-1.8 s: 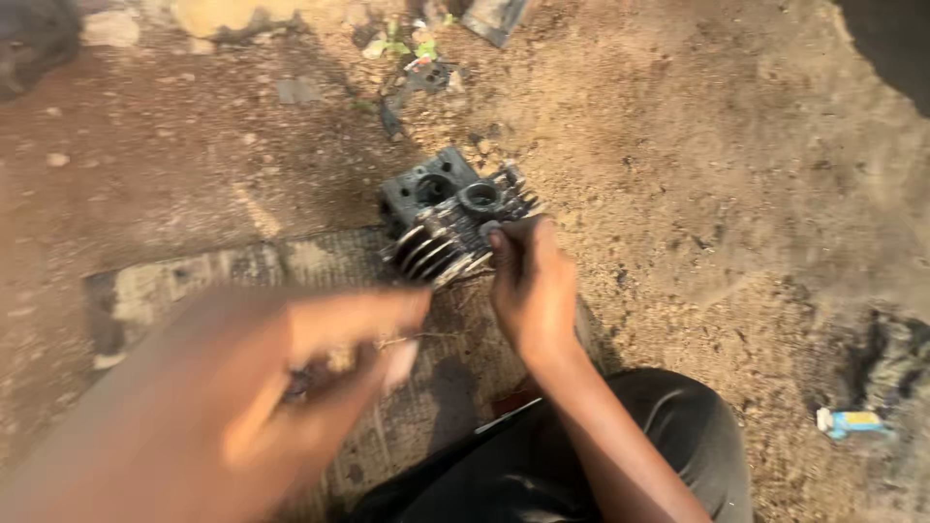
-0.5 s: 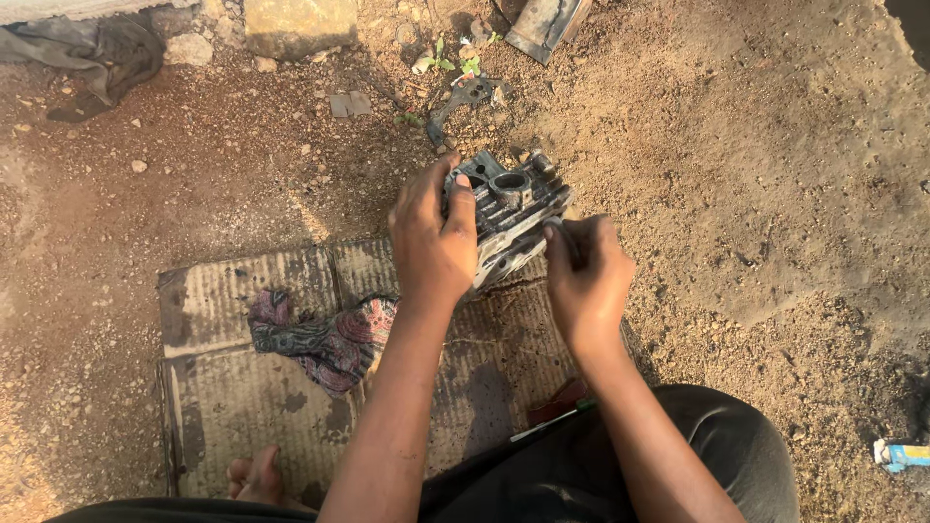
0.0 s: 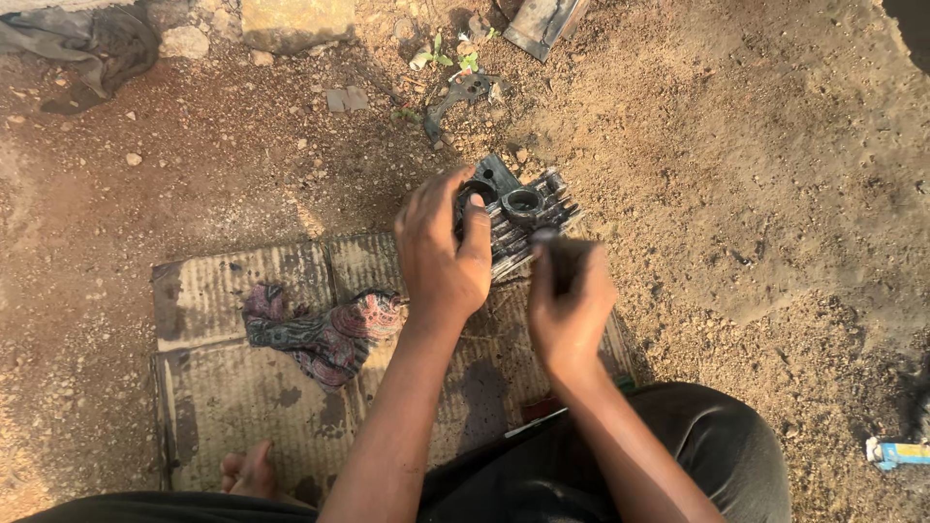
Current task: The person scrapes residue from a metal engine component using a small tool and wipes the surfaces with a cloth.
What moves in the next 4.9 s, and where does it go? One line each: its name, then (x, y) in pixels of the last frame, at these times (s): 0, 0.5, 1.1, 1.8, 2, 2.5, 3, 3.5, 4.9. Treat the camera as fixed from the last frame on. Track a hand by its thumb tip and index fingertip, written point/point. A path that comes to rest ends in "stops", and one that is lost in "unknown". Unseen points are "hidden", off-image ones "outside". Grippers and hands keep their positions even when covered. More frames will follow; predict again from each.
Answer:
small flat metal scraper: (546, 241) (547, 240) (532, 246) (544, 254) (557, 233) (546, 254) (581, 221) (544, 249) (557, 249)
left hand: (477, 202)/(468, 169) (475, 202)/(468, 171) (475, 200)/(471, 177) (477, 205)/(476, 179) (471, 204)/(468, 183) (485, 197)/(484, 179) (483, 199)/(479, 188) (479, 201)/(476, 189) (464, 181)/(458, 182)
right hand: (541, 246)/(556, 249) (542, 241)/(554, 245) (537, 244)/(549, 249) (546, 243)/(552, 243) (547, 244)/(553, 243) (550, 251)/(554, 240) (563, 231)/(574, 236) (546, 235)/(552, 238) (562, 256)/(557, 248)

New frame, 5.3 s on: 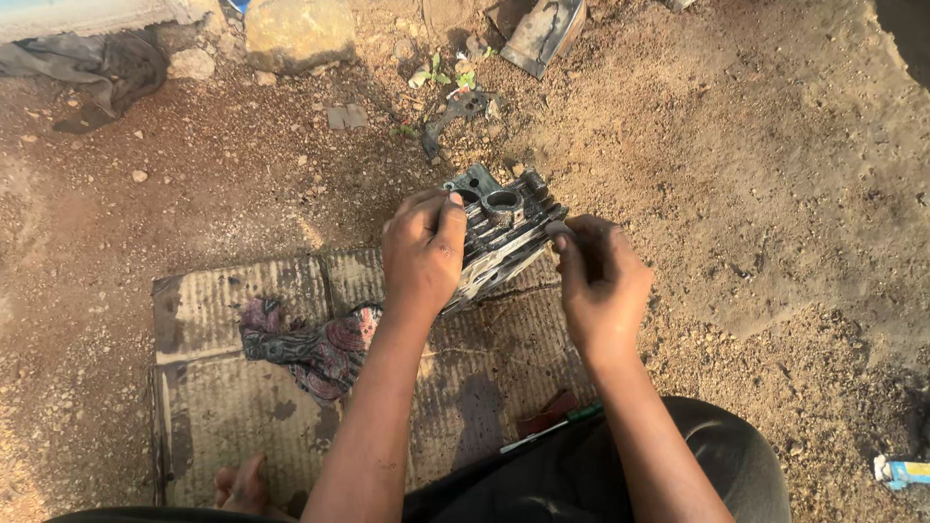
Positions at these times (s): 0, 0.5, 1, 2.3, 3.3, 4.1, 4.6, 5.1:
small flat metal scraper: (559, 232) (568, 235) (566, 238) (564, 236) (638, 259) (600, 215) (555, 235) (574, 245)
left hand: (455, 201)/(455, 208) (463, 205)/(463, 209) (463, 204)/(464, 205) (461, 205)/(464, 206) (460, 204)/(467, 221) (434, 178)/(438, 200) (433, 178)/(437, 214) (438, 184)/(441, 210)
right hand: (564, 243)/(573, 230) (566, 234)/(573, 230) (565, 241)/(570, 237) (568, 239)/(569, 243) (644, 219)/(658, 213) (599, 223)/(605, 201) (571, 235)/(556, 233) (549, 233)/(564, 264)

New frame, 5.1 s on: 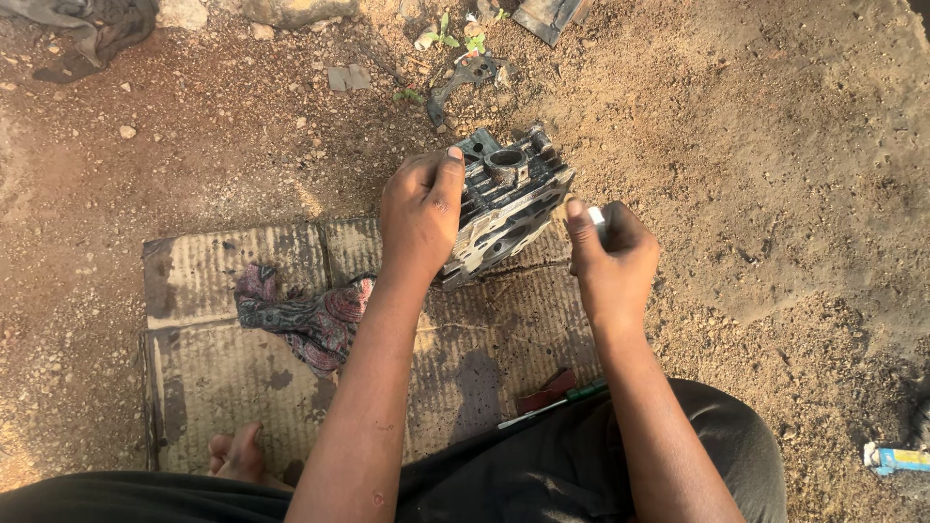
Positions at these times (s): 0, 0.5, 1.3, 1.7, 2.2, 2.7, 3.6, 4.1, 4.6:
finned metal cylinder head: (494, 203) (489, 202) (493, 192) (497, 232) (488, 211) (487, 213) (484, 209) (490, 214) (499, 219)
small flat metal scraper: (596, 222) (581, 216) hidden hidden hidden (537, 244) (562, 221) (534, 230) (539, 239)
left hand: (454, 151)/(455, 179) (451, 149)/(452, 185) (439, 146)/(436, 169) (455, 169)/(449, 205) (444, 159)/(440, 206) (447, 160)/(443, 187) (436, 153)/(431, 204) (448, 160)/(447, 196) (460, 179)/(462, 194)
right hand: (570, 208)/(583, 243) (578, 210)/(588, 226) (485, 314)/(495, 289) (482, 299)/(497, 270) (405, 391)/(412, 334) (536, 256)/(537, 230) (570, 229)/(570, 227) (538, 230)/(548, 255) (541, 232)/(555, 235)

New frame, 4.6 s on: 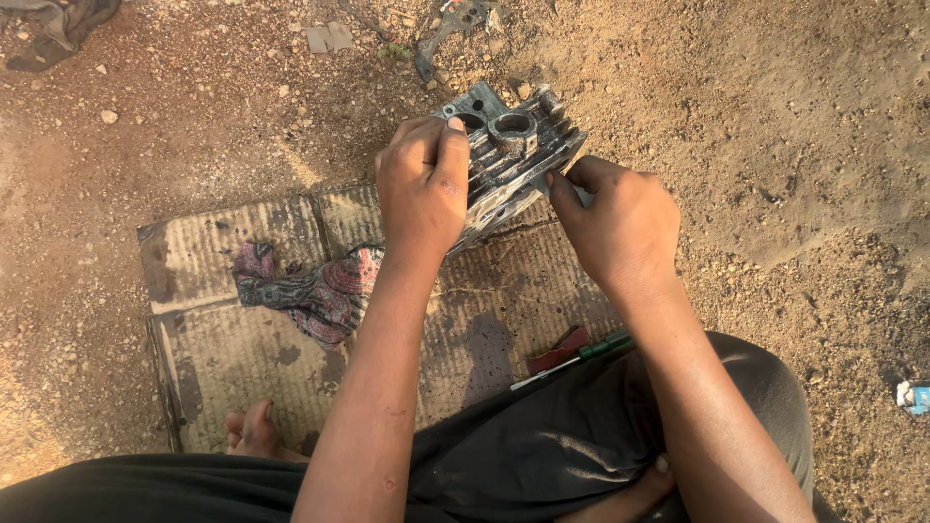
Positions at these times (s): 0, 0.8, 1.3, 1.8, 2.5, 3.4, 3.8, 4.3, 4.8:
small flat metal scraper: (546, 185) (547, 191) (550, 186) (550, 183) (532, 206) (550, 190) (503, 224) (554, 196) (533, 203)
left hand: (455, 123)/(461, 141) (457, 130)/(461, 144) (456, 123)/(458, 140) (453, 120)/(455, 133) (457, 123)/(461, 155) (464, 131)/(466, 159) (453, 121)/(456, 151) (460, 130)/(462, 151) (452, 126)/(455, 146)
right hand: (548, 176)/(564, 179) (548, 184)/(568, 211) (557, 180)/(569, 185) (557, 181)/(567, 181) (538, 203)/(559, 205) (542, 206)/(572, 190) (497, 229)/(518, 218) (544, 213)/(558, 204) (521, 206)/(533, 203)

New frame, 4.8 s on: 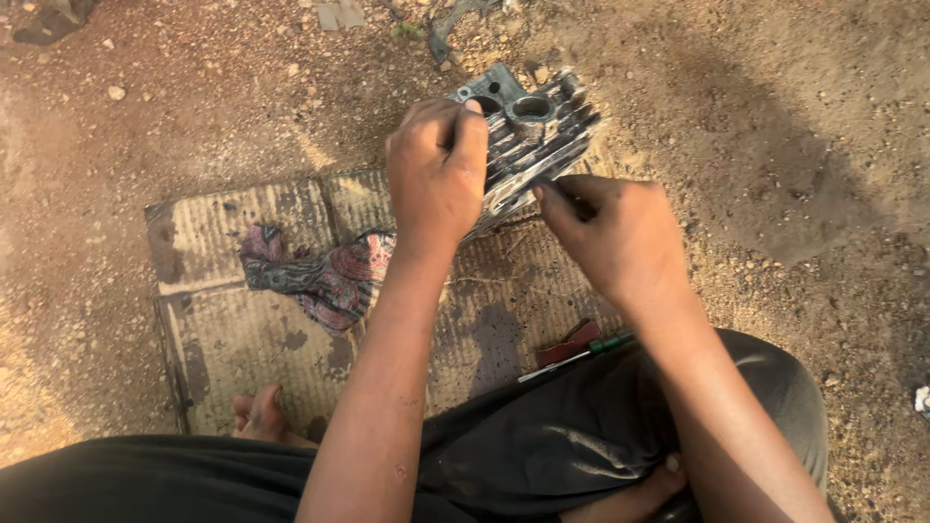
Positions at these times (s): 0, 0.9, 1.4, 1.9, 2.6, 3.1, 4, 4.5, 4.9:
small flat metal scraper: (552, 190) (571, 178) (573, 174) (561, 169) (570, 169) (563, 177) (561, 173) (571, 168) (558, 177)
left hand: (471, 108)/(473, 129) (471, 104)/(470, 123) (466, 96)/(463, 119) (456, 98)/(457, 116) (466, 101)/(464, 118) (462, 90)/(462, 124) (477, 97)/(478, 130) stops
right hand: (540, 193)/(552, 190) (567, 193)/(580, 188) (561, 178)/(573, 177) (549, 177)/(564, 177) (559, 175)/(564, 187) (554, 172)/(554, 192) (560, 167)/(549, 197) (568, 164)/(557, 191) (549, 183)/(554, 211)

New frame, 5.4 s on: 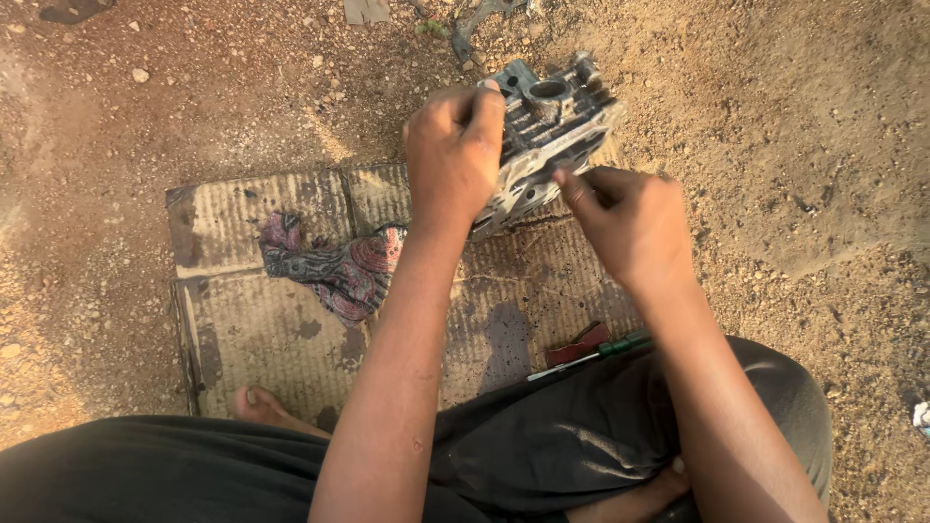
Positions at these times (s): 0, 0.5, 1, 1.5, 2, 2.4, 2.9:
small flat metal scraper: (564, 174) (658, 142) (554, 176) (560, 184) (561, 199) (573, 194) (573, 178)
left hand: (488, 90)/(493, 132) (483, 88)/(480, 118) (482, 93)/(478, 122) (497, 105)/(497, 131) (503, 115)/(505, 139) (502, 116)/(498, 128) (502, 106)/(501, 148)
right hand: (560, 182)/(582, 202) (672, 143)/(670, 179) (558, 181)/(582, 203) (552, 184)/(566, 229) (565, 205)/(592, 197) (570, 200)/(590, 209) (557, 172)/(590, 187)

